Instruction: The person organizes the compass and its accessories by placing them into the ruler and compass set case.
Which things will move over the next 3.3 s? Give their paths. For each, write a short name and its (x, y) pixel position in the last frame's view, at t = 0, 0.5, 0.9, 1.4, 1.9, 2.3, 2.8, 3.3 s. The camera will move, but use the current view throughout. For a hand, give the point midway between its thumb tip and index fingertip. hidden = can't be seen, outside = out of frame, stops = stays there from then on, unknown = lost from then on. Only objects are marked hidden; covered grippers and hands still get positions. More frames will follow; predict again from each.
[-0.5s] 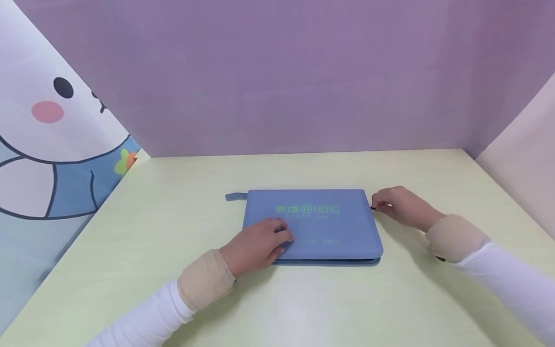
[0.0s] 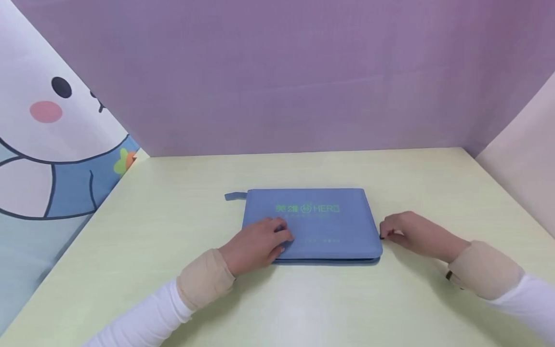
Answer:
left hand: (285, 246) (284, 247) (284, 247) (284, 246) (284, 246) (284, 246) (276, 218) unknown
right hand: (384, 240) (390, 266) (376, 270) (346, 269) (313, 267) stops

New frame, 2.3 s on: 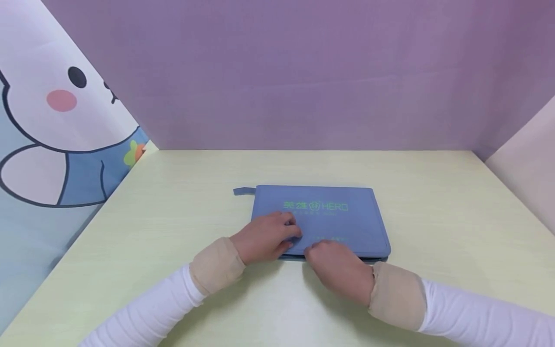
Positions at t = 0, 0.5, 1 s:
left hand: (293, 242) (285, 214) unknown

